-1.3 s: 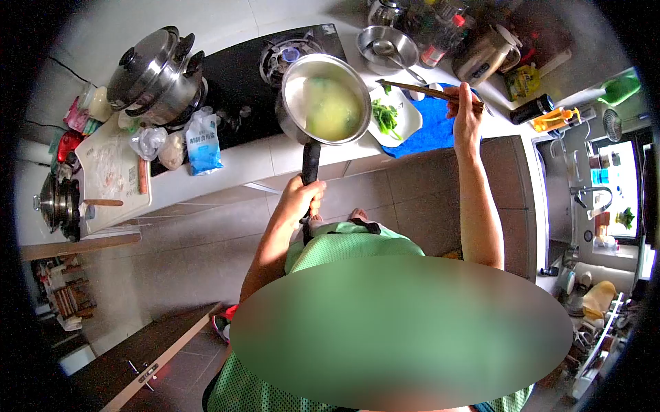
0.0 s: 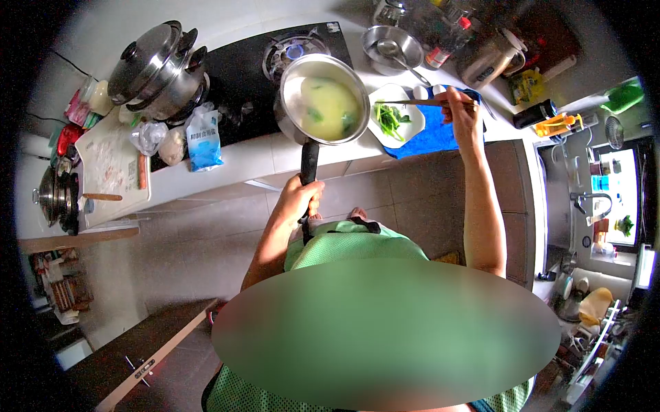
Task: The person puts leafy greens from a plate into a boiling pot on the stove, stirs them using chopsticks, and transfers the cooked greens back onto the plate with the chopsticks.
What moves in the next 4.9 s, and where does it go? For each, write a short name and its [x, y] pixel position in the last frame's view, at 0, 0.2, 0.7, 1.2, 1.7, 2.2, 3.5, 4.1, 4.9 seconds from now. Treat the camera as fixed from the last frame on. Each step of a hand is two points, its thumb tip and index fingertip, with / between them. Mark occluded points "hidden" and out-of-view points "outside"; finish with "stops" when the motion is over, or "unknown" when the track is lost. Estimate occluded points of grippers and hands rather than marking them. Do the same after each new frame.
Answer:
pair of wooden chopsticks: [425, 102] [420, 99] [394, 108] [423, 110] [374, 98] [418, 93] [425, 98] [380, 89] [423, 116]
right hand: [450, 88]/[439, 97] [439, 92]/[432, 96] [418, 91]/[405, 105] [433, 99]/[428, 106] [379, 92]/[379, 95] [440, 89]/[433, 97] [439, 92]/[431, 94] [410, 80]/[395, 86] [439, 106]/[431, 115]

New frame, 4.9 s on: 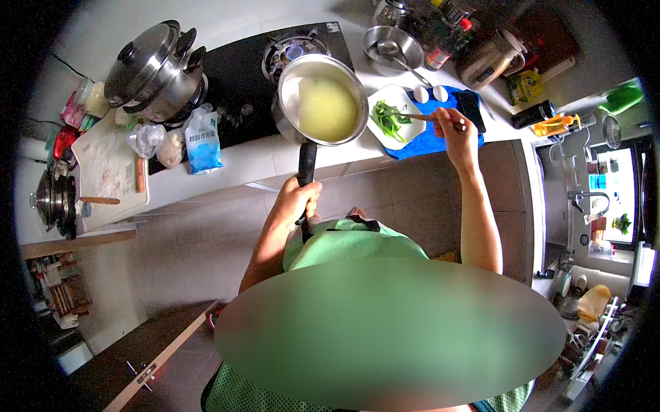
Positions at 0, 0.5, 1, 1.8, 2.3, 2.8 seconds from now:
steel saucepan with black handle: [321, 102] [323, 101] [322, 104] [321, 105] [350, 117] [490, 162]
pair of wooden chopsticks: [427, 118] [366, 121] [375, 88] [383, 94] [424, 132] [526, 205]
left hand: [320, 183]/[313, 191] [322, 189]/[314, 196] [321, 193]/[315, 200] [314, 194]/[309, 201] [313, 207]/[309, 210] [436, 229]/[429, 226]
right hand: [443, 109]/[435, 117] [378, 99]/[376, 114] [402, 79]/[389, 88] [424, 87]/[403, 94] [458, 131]/[442, 134] [536, 209]/[529, 206]

